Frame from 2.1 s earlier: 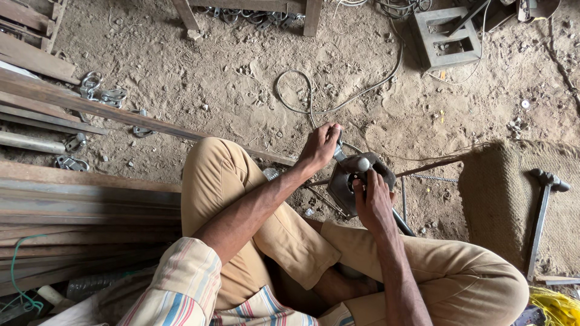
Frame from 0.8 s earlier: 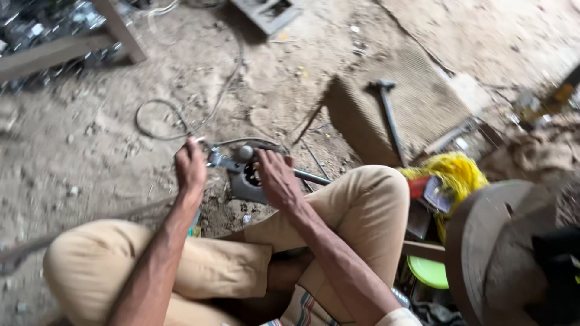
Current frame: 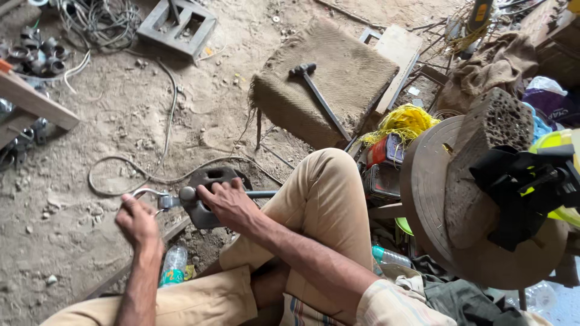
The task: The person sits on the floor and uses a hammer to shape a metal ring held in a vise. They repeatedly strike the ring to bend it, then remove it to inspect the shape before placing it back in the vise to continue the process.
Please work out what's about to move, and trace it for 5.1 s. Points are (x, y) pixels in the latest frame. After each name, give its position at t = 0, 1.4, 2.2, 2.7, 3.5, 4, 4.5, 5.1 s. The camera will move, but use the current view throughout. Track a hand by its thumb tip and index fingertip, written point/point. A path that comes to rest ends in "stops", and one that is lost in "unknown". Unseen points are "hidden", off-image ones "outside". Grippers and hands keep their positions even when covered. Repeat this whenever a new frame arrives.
ball-peen hammer: (189, 195) (233, 165) (210, 171) stops
metal ring with bracket: (161, 201) (202, 161) (180, 178) stops
left hand: (125, 195)/(147, 213) (178, 149)/(189, 158) (152, 166)/(163, 168) (155, 165)/(163, 167) stops
right hand: (211, 201)/(201, 190) (244, 180)/(240, 159) (219, 187)/(216, 165) (219, 184)/(212, 163) stops

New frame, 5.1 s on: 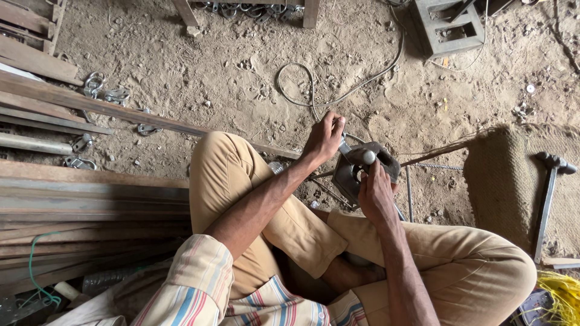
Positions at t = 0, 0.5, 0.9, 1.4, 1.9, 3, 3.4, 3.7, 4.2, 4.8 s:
right hand: (364, 176)/(374, 155) (364, 175)/(375, 155) (363, 173)/(374, 155) (371, 165)/(377, 159) (371, 162)/(377, 153) (366, 162)/(378, 153) (364, 166)/(372, 156) (365, 165)/(375, 155) (368, 165)/(377, 154) (361, 168)/(369, 157)

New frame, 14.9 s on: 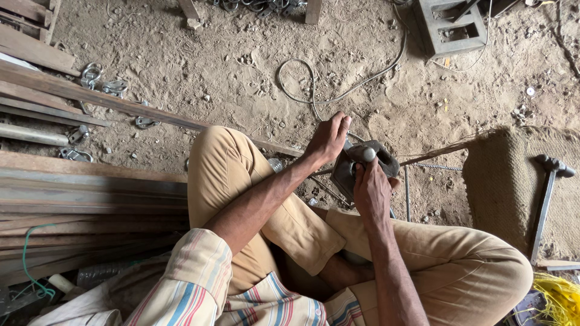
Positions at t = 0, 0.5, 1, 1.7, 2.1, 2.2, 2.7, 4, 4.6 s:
left hand: (347, 119)/(346, 129) (345, 118)/(344, 129) (338, 119)/(340, 121) (357, 120)/(356, 122) (355, 119)/(355, 129) stops
right hand: (361, 164)/(369, 157) (360, 164)/(369, 155) (355, 168)/(359, 164) (368, 168)/(372, 163) (365, 168)/(373, 159) (360, 171)/(369, 161) (366, 165)/(377, 159) stops

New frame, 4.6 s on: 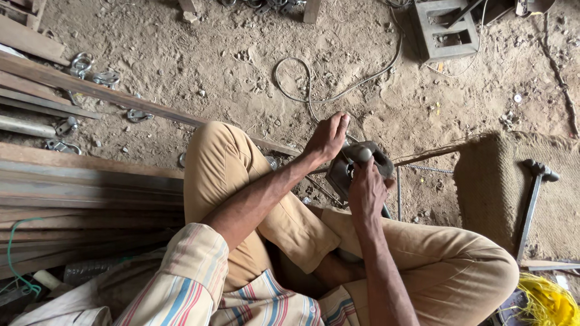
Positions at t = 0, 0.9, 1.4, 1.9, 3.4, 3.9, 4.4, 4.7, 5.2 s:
ball-peen hammer: (362, 155) (361, 150) (358, 151) (363, 153) (367, 159) (375, 157) (389, 169) (411, 184) hidden
metal ring with bracket: (345, 142) (340, 144) (339, 141) (341, 141) (304, 148) hidden hidden hidden hidden
metal ring with bracket: (181, 160) (181, 160) (181, 160) (181, 160) (181, 160) (181, 160) (181, 160) (208, 112) hidden
left hand: (345, 117)/(345, 129) (339, 115)/(340, 127) (337, 111)/(338, 122) (339, 112)/(339, 124) (301, 106)/(302, 113) outside (151, 114)/(156, 115) (198, 102)/(193, 100) (215, 167)/(206, 157)
right hand: (360, 163)/(368, 155) (359, 161)/(371, 154) (357, 164)/(369, 152) (361, 166)/(372, 156) (358, 171)/(369, 166) (365, 170)/(377, 160) (374, 177)/(389, 178) (379, 180)/(394, 181) (376, 179)/(389, 176)

